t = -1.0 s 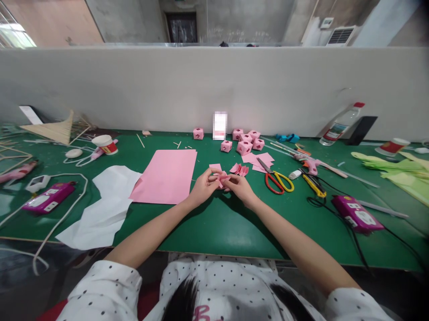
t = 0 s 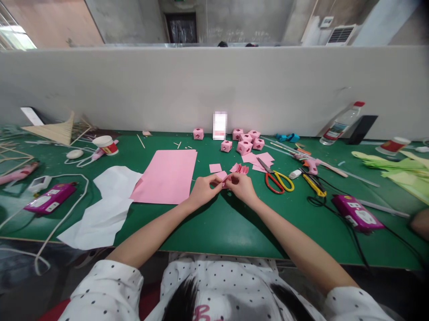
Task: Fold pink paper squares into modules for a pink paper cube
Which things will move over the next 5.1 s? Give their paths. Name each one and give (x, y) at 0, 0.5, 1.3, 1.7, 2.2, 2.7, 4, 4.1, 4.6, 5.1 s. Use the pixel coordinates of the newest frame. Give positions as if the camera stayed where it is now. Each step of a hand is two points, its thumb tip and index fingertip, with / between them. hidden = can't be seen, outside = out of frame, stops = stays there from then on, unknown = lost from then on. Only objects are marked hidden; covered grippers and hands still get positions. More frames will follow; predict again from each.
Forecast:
small folded pink paper module: (223, 178) (222, 177) (222, 179) (237, 176) (222, 179) (234, 177) (221, 176) stops
left hand: (225, 184)/(226, 184) (222, 181)/(224, 181) (221, 180)/(220, 184) (215, 176)/(214, 179) (220, 182)/(221, 182) (210, 177)/(210, 180) (221, 179)/(221, 182) (219, 177)/(220, 179) (221, 180)/(221, 181) (219, 180)/(217, 184)

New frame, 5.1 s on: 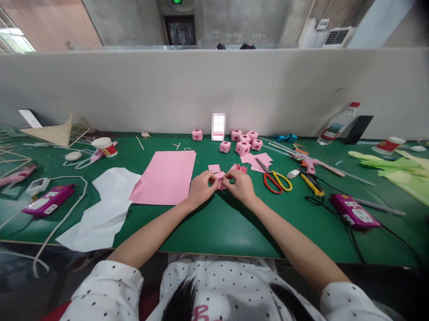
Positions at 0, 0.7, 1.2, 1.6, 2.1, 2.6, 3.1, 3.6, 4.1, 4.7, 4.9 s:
small folded pink paper module: (221, 177) (221, 180) (232, 179) (220, 179) (241, 169) (241, 168) (242, 167) (239, 171) hidden hidden hidden
pink paper square: (220, 181) (220, 181) (220, 181) (220, 181) (220, 181) (221, 181) (221, 180) (219, 176) stops
left hand: (217, 180)/(216, 184) (218, 182)/(219, 183) (210, 179)/(210, 181) (218, 181)/(218, 183) (212, 178)/(213, 181) (222, 189)/(223, 175) (222, 186)/(221, 174) (220, 180)/(217, 168) (218, 176)/(216, 167) stops
right hand: (225, 179)/(224, 181) (221, 182)/(221, 185) (227, 179)/(229, 182) (224, 181)/(224, 184) (238, 168)/(238, 172) (237, 166)/(237, 168) (239, 168)/(240, 166) (232, 168)/(231, 168) (227, 172)/(226, 168) (225, 173)/(223, 170) (223, 174)/(221, 171)

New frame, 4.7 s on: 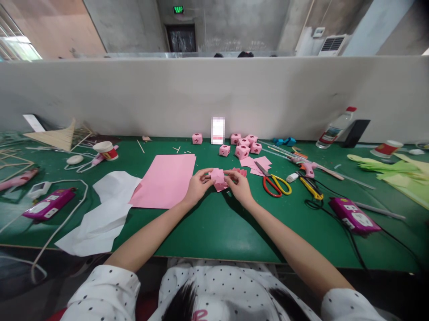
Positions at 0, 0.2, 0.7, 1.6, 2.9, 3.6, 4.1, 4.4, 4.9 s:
left hand: (215, 180)/(213, 170) (216, 179)/(214, 169) (217, 182)/(216, 170) (217, 182)/(217, 173) (220, 184)/(217, 171) (217, 180)/(217, 170) (210, 173)/(213, 171) (211, 173)/(211, 170) (218, 178)/(214, 174)

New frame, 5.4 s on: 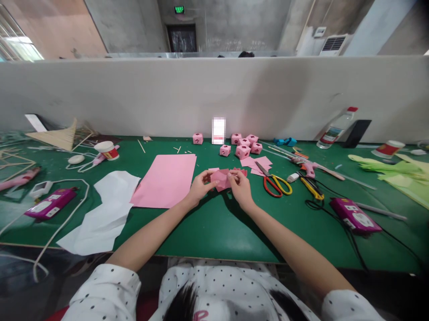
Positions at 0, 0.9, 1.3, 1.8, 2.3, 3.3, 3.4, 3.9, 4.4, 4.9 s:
right hand: (229, 174)/(227, 175) (229, 173)/(227, 175) (228, 172)/(227, 172) (226, 175)/(226, 179) (229, 173)/(228, 174) (223, 179)/(221, 178) (223, 179)/(222, 178) (220, 182)/(220, 182) stops

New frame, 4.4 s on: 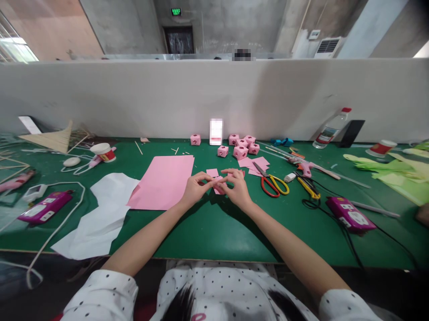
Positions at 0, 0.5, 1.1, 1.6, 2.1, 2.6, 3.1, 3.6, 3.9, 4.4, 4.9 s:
left hand: (216, 181)/(215, 183) (217, 182)/(216, 182) (211, 174)/(210, 175) (220, 176)/(217, 172) (220, 178)/(218, 181) (216, 173)/(218, 175) (219, 175)/(217, 173) (213, 175)/(217, 176) (220, 178)/(216, 176) (221, 179)/(219, 181) (217, 175)/(216, 178)
right hand: (217, 183)/(217, 184) (217, 183)/(218, 185) (224, 176)/(225, 168) (226, 176)/(227, 173) (227, 175)/(227, 174) (228, 171)/(229, 179) (225, 176)/(225, 174) (230, 176)/(225, 176) (223, 180)/(223, 174) (223, 177)/(222, 181) (222, 179)/(220, 172)

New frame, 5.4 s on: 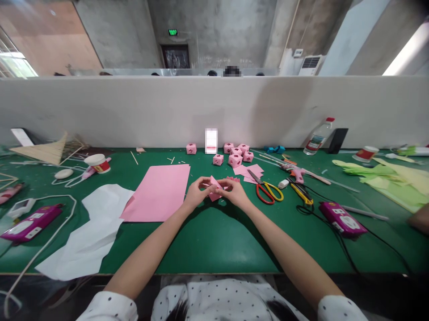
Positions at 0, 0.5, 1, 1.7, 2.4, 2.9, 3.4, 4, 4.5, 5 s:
left hand: (215, 185)/(212, 180) (212, 185)/(212, 181) (211, 182)/(213, 180) (218, 192)/(216, 179) (209, 184)/(209, 188) (209, 182)/(210, 179) (210, 182)/(208, 183) (216, 187)/(213, 189) (213, 181)/(212, 182) (213, 189)/(215, 183)
right hand: (214, 191)/(214, 184) (220, 184)/(219, 190) (222, 185)/(217, 186) (220, 183)/(219, 189) (208, 195)/(209, 194) (219, 189)/(215, 183) (218, 191)/(213, 186) (215, 190)/(216, 192) (213, 193)/(213, 187) (218, 185)/(220, 191)

